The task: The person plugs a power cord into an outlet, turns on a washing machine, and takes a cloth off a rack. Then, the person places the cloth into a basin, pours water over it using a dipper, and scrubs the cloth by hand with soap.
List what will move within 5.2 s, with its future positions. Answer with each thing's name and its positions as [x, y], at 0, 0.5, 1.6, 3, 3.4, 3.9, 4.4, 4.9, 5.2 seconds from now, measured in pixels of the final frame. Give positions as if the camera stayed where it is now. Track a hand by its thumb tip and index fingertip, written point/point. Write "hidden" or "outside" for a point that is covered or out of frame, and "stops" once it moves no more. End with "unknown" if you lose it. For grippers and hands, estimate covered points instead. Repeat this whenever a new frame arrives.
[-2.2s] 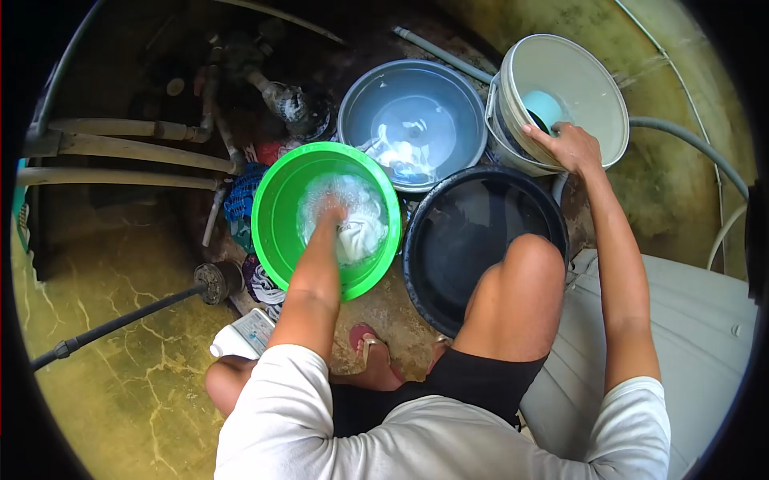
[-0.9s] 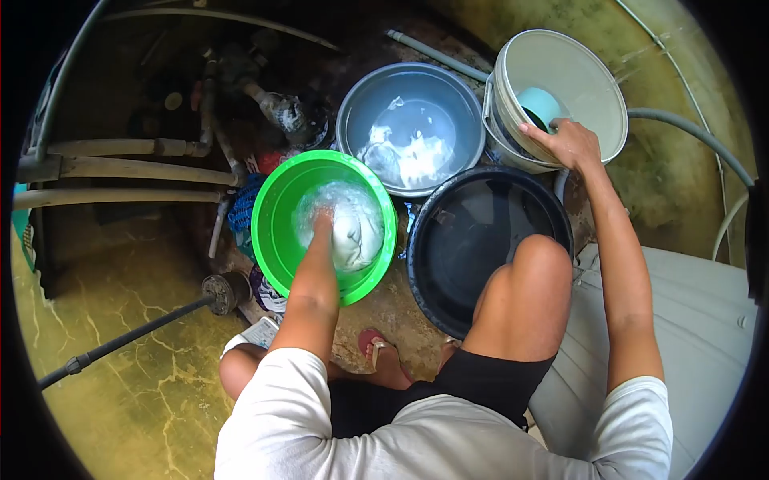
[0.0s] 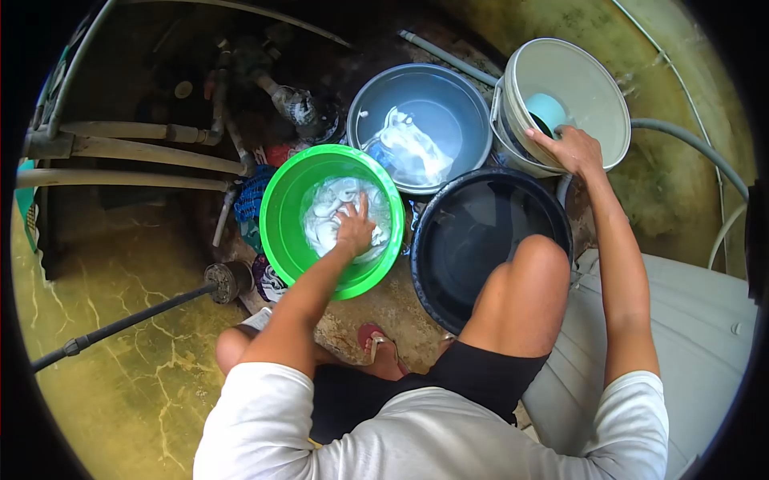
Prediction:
white cloth: [340, 216] [356, 228] [357, 226] [353, 224] [352, 223] [347, 213] [347, 215] [352, 215] [353, 217]
teal plastic water dipper: [544, 115] [544, 115] [544, 115] [544, 115] [544, 115] [544, 115] [554, 105] [564, 94] [549, 53]
left hand: [372, 240]/[367, 215] [352, 191]/[343, 195] [356, 202]/[345, 197] [359, 200]/[352, 193] [349, 247]/[334, 229] [363, 232]/[359, 200] [364, 216]/[358, 214] [362, 209]/[353, 199] [362, 222]/[348, 199]
right hand: [529, 134]/[564, 153] [531, 133]/[565, 152] [530, 133]/[564, 152] [530, 132]/[564, 152] [532, 135]/[565, 155] [540, 124]/[565, 147] [547, 126]/[552, 125] [592, 121]/[587, 133] [593, 113]/[582, 125]

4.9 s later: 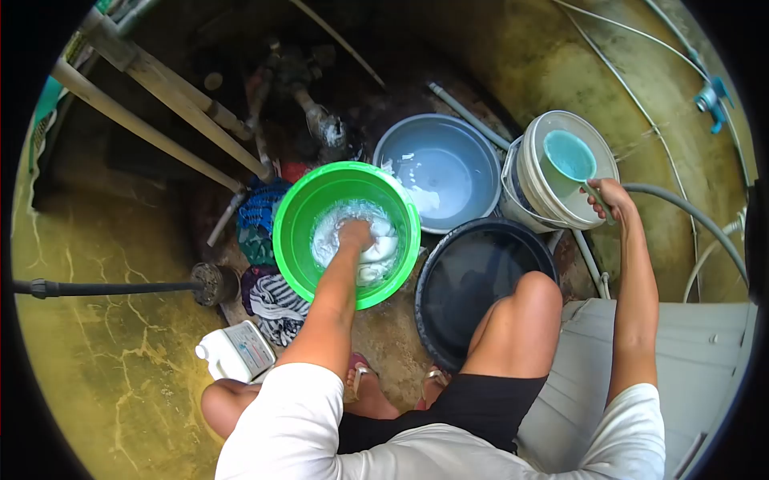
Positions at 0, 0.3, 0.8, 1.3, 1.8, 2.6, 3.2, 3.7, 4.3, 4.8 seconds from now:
white cloth: [362, 242] [363, 240] [355, 237] [368, 249] [333, 248] [354, 243] stops
teal plastic water dipper: [568, 160] [568, 124] [387, 170] [518, 124] [558, 196] stops
left hand: [372, 238]/[364, 228] [373, 249]/[361, 227] [371, 265]/[361, 240] [364, 255]/[350, 230] [320, 260]/[295, 232] [350, 391]/[350, 365] outside unknown
right hand: [591, 182]/[585, 192] [599, 171]/[589, 180] [435, 227]/[443, 214] [545, 182]/[552, 168] [581, 242]/[597, 231] unknown

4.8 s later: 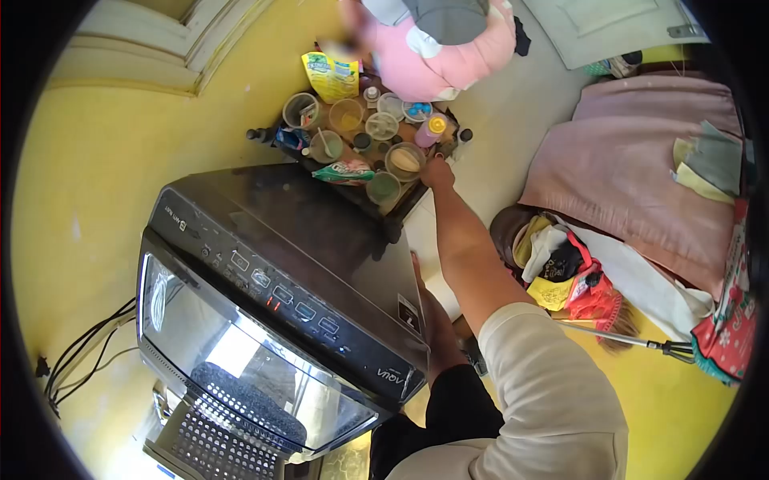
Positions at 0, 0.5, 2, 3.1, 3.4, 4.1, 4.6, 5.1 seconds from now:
small clear plastic container: [405, 161] [424, 182] [233, 435] [187, 401] stops
white soap bar: [405, 161] [428, 177] [234, 429] [188, 396] stops
left hand: [307, 423]/[317, 424] [327, 463]/[335, 465] [321, 465]/[323, 461] [303, 463]/[306, 459] [312, 464]/[315, 460] [315, 464]/[318, 461] [319, 463]/[322, 460] [309, 459]/[312, 455]
right hand: [423, 166]/[429, 168] [446, 188]/[451, 191] [235, 431]/[238, 430] [189, 398]/[191, 399] stops

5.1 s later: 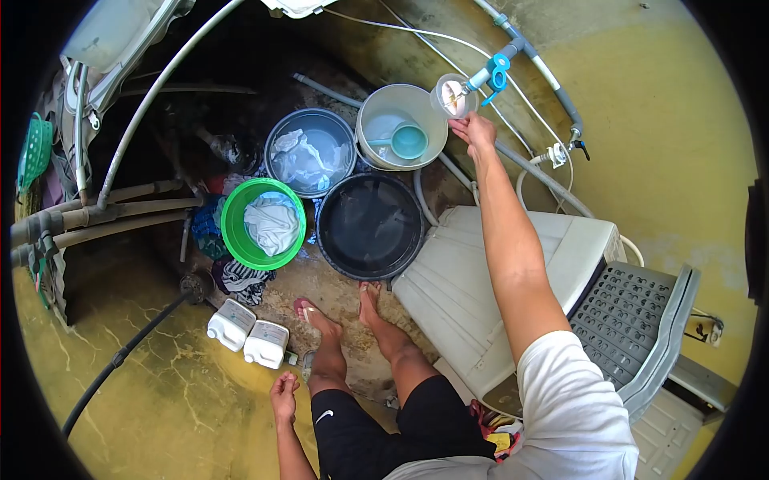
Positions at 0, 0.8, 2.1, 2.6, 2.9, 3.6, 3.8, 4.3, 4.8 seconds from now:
white cloth: [272, 223] [272, 223] [271, 229] [273, 229] [263, 239] [266, 242] [268, 233] [281, 214] [267, 235]
small clear plastic container: [454, 96] [312, 283] [305, 278] stops
white soap bar: [453, 97] [311, 283] [303, 277] [269, 241] [255, 231] [254, 240] [261, 220] [287, 220] [276, 224]
left hand: [290, 377]/[290, 374] [263, 263]/[260, 257] [264, 233]/[264, 235] [267, 232]/[267, 233] [241, 244]/[247, 238] [243, 241]/[247, 232] [260, 239]/[257, 230] [265, 212]/[256, 210] [242, 233]/[242, 228]
right hand: [468, 115]/[463, 118] [324, 275]/[328, 275] [300, 266]/[301, 270] [263, 229]/[265, 234] [253, 228]/[258, 234] [248, 229]/[254, 229] [256, 212]/[263, 213] [282, 208]/[289, 217] [273, 213]/[282, 221]

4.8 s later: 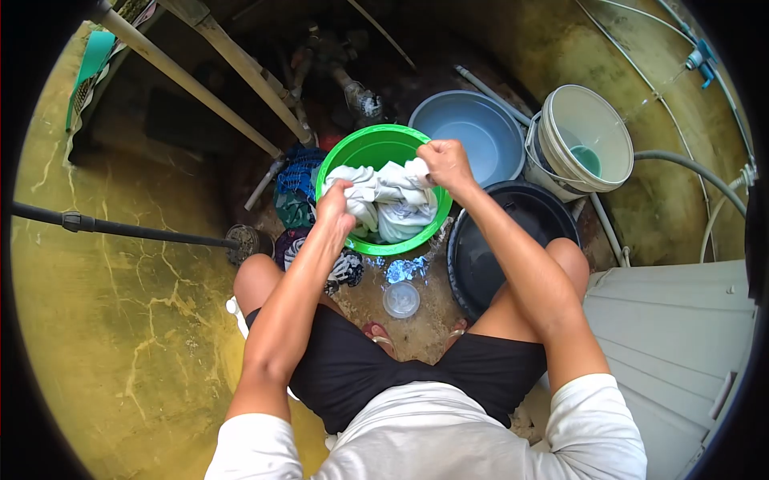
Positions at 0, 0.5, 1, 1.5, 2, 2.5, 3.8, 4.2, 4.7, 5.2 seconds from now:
white cloth: [387, 198] [372, 211] [362, 209] [365, 207] [362, 196] [377, 195] [370, 211] [371, 203] [376, 206] [372, 199]
left hand: [350, 180]/[352, 179] [354, 210]/[362, 205] [330, 206]/[349, 201] [337, 200]/[359, 193] [327, 184]/[347, 174] [342, 145]/[362, 148] [345, 180]/[370, 180] [345, 183]/[370, 181] [345, 177]/[370, 179] [353, 182]/[369, 184]
right hand: [421, 152]/[432, 168] [385, 182]/[395, 191] [363, 203]/[374, 215] [367, 195]/[379, 208] [378, 199]/[389, 211] [405, 201]/[413, 200] [377, 176]/[387, 184] [377, 208]/[387, 215] [392, 168]/[402, 180] [385, 179]/[394, 193]

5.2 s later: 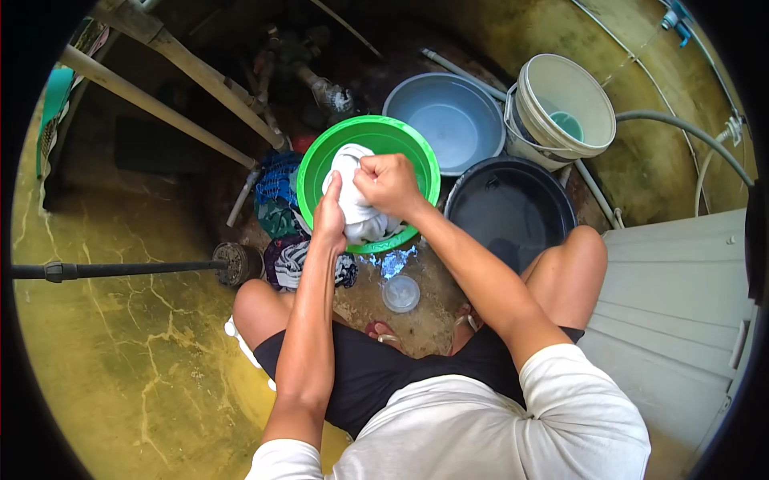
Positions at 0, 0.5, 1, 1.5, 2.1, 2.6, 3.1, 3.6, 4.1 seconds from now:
white cloth: [358, 196] [356, 174] [369, 163] [371, 186] [336, 196] [341, 184] [354, 186] [343, 184] [323, 152]
white soap bar: hidden [428, 191] [440, 165] [323, 141] hidden hidden hidden [381, 199] [401, 188]
left hand: [335, 181]/[352, 181] [307, 124]/[328, 135] [320, 91]/[326, 110] [336, 160]/[336, 149] [298, 182]/[330, 166] [306, 173]/[343, 152] [317, 175]/[349, 153] [293, 165]/[323, 145] [233, 112]/[260, 92]
right hand: [369, 173]/[380, 186] [410, 164]/[420, 170] [422, 138]/[435, 142] [287, 133]/[315, 126] [362, 164]/[374, 173] [359, 176]/[372, 190] [379, 171]/[389, 185] [387, 181]/[394, 191] [389, 166]/[397, 177]

